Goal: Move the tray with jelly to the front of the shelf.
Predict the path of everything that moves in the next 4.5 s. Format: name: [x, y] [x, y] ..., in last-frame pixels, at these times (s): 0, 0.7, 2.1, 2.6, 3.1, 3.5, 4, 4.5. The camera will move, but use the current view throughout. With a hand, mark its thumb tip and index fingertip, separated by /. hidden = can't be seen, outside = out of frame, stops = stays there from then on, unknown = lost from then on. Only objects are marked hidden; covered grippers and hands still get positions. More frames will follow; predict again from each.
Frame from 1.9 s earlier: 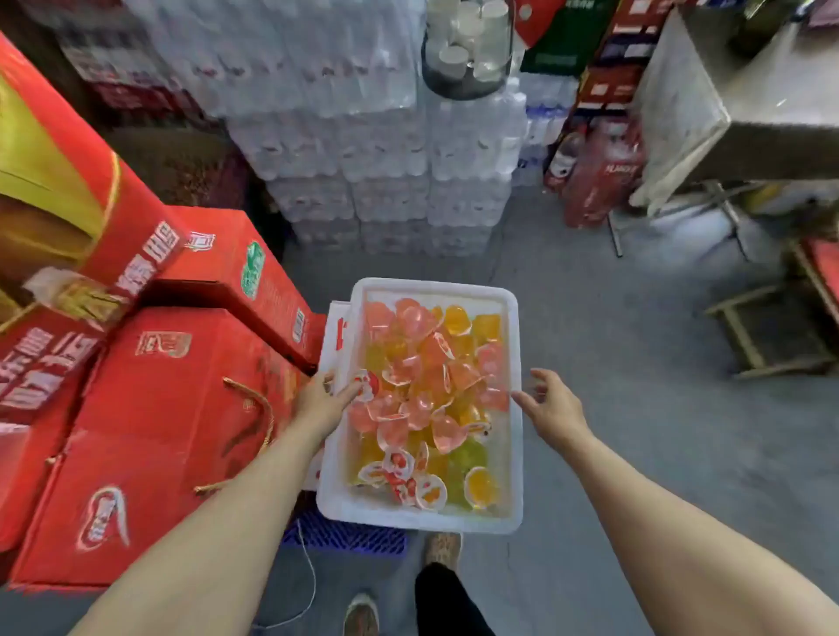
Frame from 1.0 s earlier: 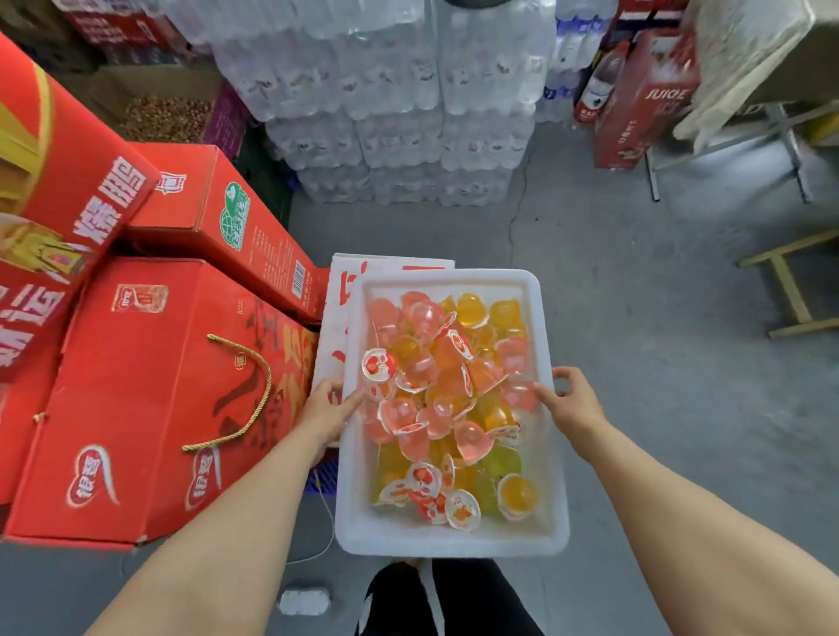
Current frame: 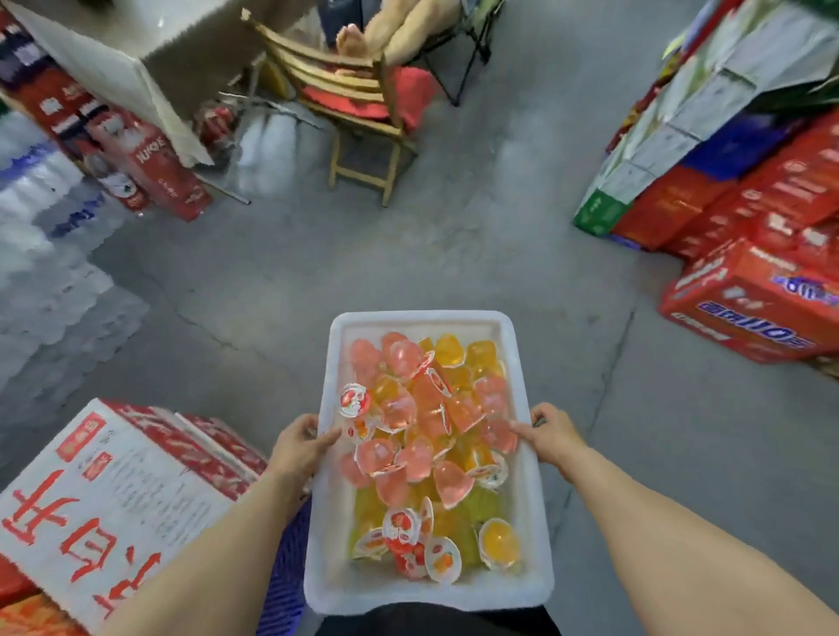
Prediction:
white plastic tray of jelly cups: [427, 456] [675, 333] outside outside outside outside outside outside
left hand: [342, 429]/[333, 437] [634, 265]/[619, 264] outside outside outside outside outside outside
right hand: [507, 427]/[533, 430] [785, 334]/[810, 350] outside outside outside outside outside outside

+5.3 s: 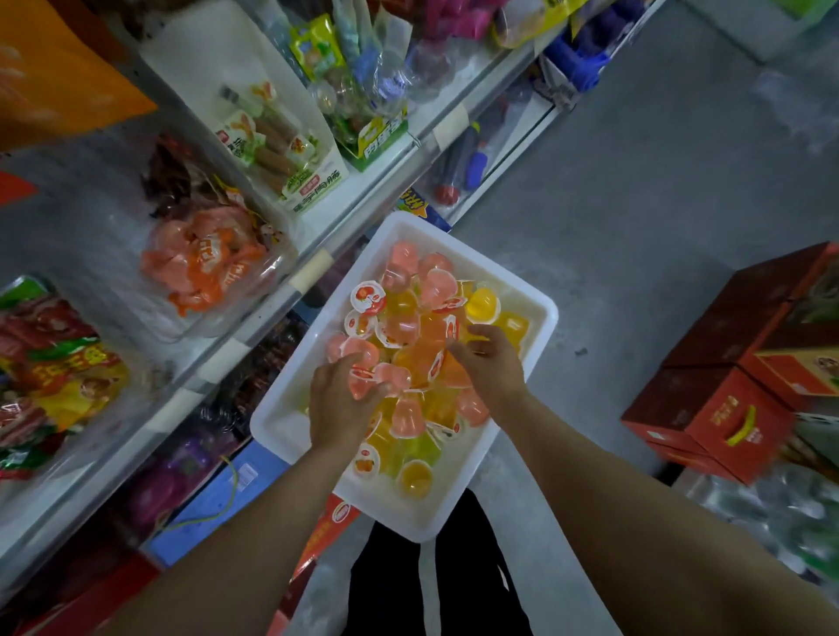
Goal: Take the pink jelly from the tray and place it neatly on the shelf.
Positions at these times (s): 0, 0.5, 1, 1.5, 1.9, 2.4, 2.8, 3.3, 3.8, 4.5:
pink jelly cup: hidden hidden [472, 334] [676, 203] outside hidden hidden hidden hidden hidden
pink jelly cup: hidden [357, 387] [378, 359] [542, 214] outside hidden hidden hidden hidden hidden
left hand: [391, 381]/[366, 355] [374, 389]/[363, 378] [405, 351]/[385, 349] [639, 148]/[544, 170] unknown
right hand: [447, 336]/[467, 328] [434, 330]/[456, 322] [452, 335]/[472, 324] [706, 150]/[730, 165] unknown

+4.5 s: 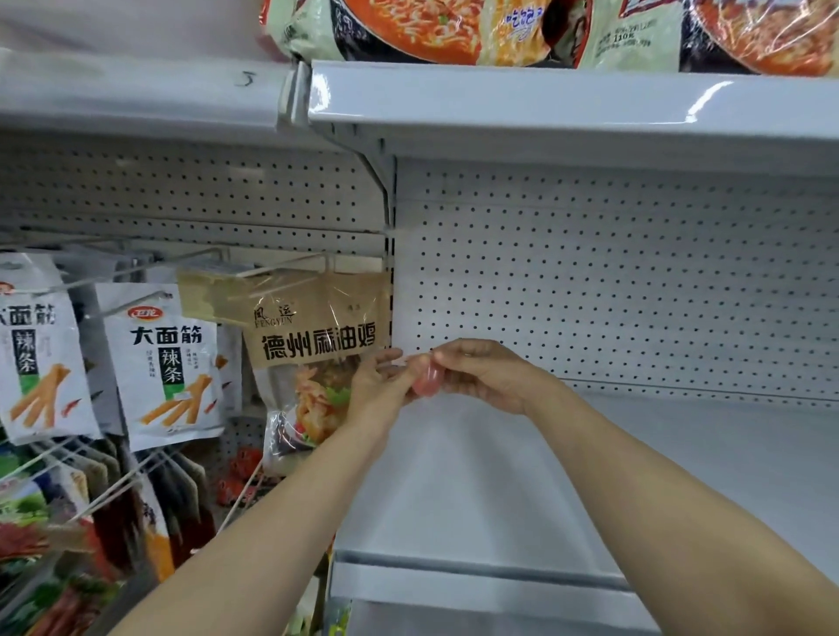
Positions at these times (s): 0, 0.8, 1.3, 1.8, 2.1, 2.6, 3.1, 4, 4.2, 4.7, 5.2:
pink jelly cup: [426, 376] [463, 370] stops
pink jelly cup: hidden hidden hidden hidden hidden hidden hidden outside outside outside [225, 551]
left hand: [424, 358]/[402, 354] [431, 380]/[427, 363] [422, 381]/[411, 353] [280, 420]/[275, 384] [143, 527]/[126, 446] outside outside outside outside outside outside
right hand: [436, 355]/[428, 361] [455, 365]/[462, 359] [457, 367]/[470, 342] [329, 399]/[351, 365] [186, 502]/[233, 435] outside outside outside outside outside [128, 594]/[206, 520]

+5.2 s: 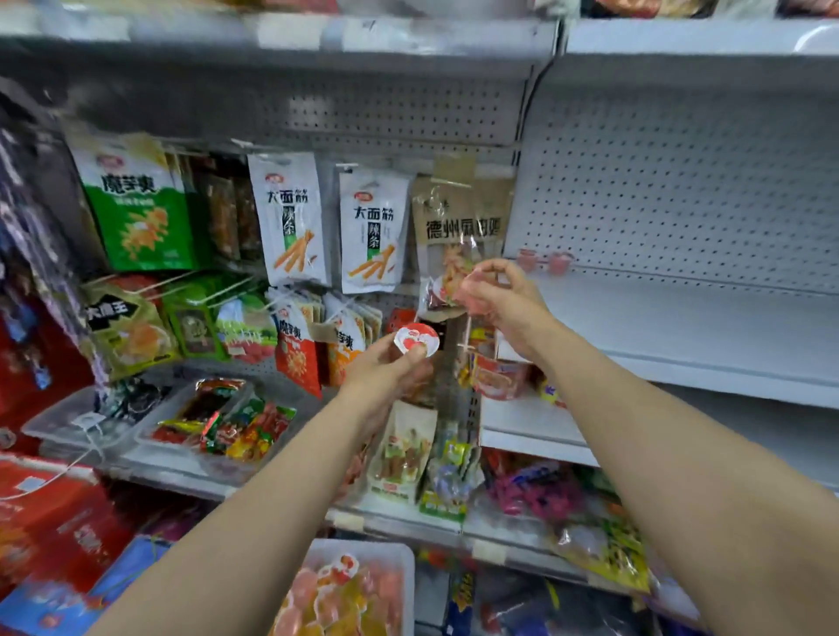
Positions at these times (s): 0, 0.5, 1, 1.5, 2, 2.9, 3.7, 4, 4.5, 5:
pink jelly cup: [477, 292] [549, 291] [531, 274] stops
pink jelly cup: [416, 345] [501, 292] [512, 266] [545, 257] [569, 267] hidden [564, 270] stops
left hand: [425, 353]/[421, 341] [515, 284]/[505, 286] [534, 254]/[511, 260] [552, 232]/[544, 249] [549, 267]/[540, 257] [517, 270]/[511, 243] [344, 368]/[326, 352] [311, 482]/[291, 462] outside outside
right hand: [456, 288]/[472, 273] [542, 285]/[560, 280] [529, 271]/[537, 263] [553, 239]/[549, 240] [565, 259]/[577, 256] [542, 254]/[549, 230] [374, 364]/[383, 340] [351, 474]/[357, 458] outside/[352, 614] outside/[351, 617]

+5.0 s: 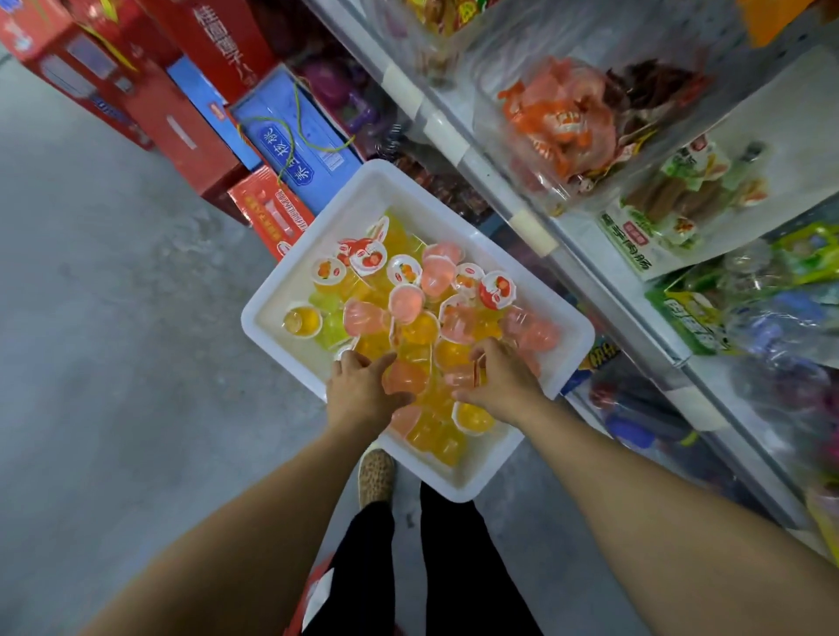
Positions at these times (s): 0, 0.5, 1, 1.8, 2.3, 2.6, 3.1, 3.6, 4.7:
pink jelly cup: [461, 379] [466, 375] [490, 381] hidden hidden hidden hidden hidden hidden
pink jelly cup: [404, 378] [408, 382] [369, 364] hidden hidden hidden hidden hidden hidden
left hand: [416, 389]/[392, 348] [420, 395]/[404, 357] [384, 383]/[358, 347] unknown

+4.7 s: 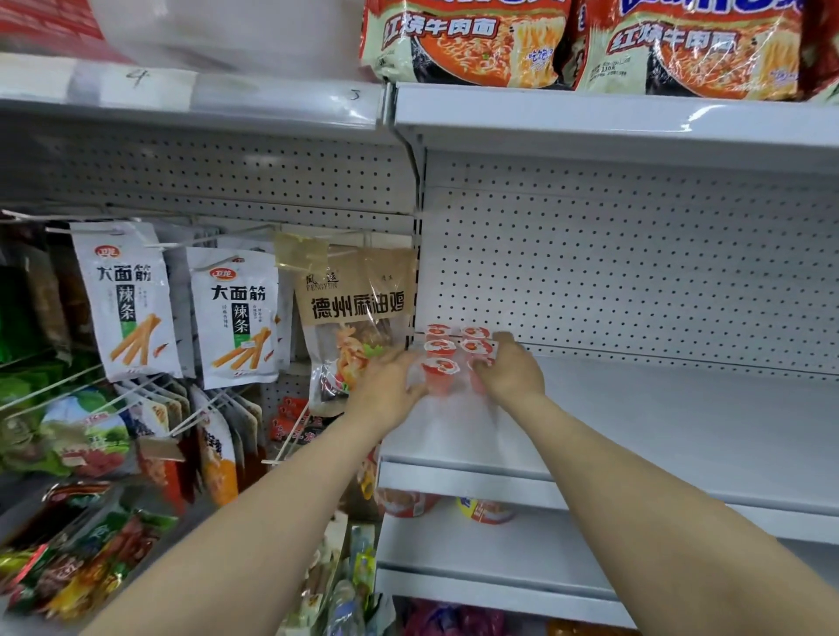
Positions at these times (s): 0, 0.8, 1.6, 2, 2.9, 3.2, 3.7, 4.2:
pink jelly cup: hidden hidden outside outside outside outside [299, 438] [445, 412]
pink jelly cup: hidden hidden outside outside outside outside [227, 526] [366, 425]
left hand: [430, 383]/[422, 345] [157, 441]/[142, 409] outside outside outside outside [222, 506]/[225, 505] [381, 436]/[363, 406]
right hand: [478, 360]/[495, 339] [215, 440]/[246, 399] outside outside outside outside/[138, 635] [291, 402]/[330, 414] [434, 404]/[455, 402]

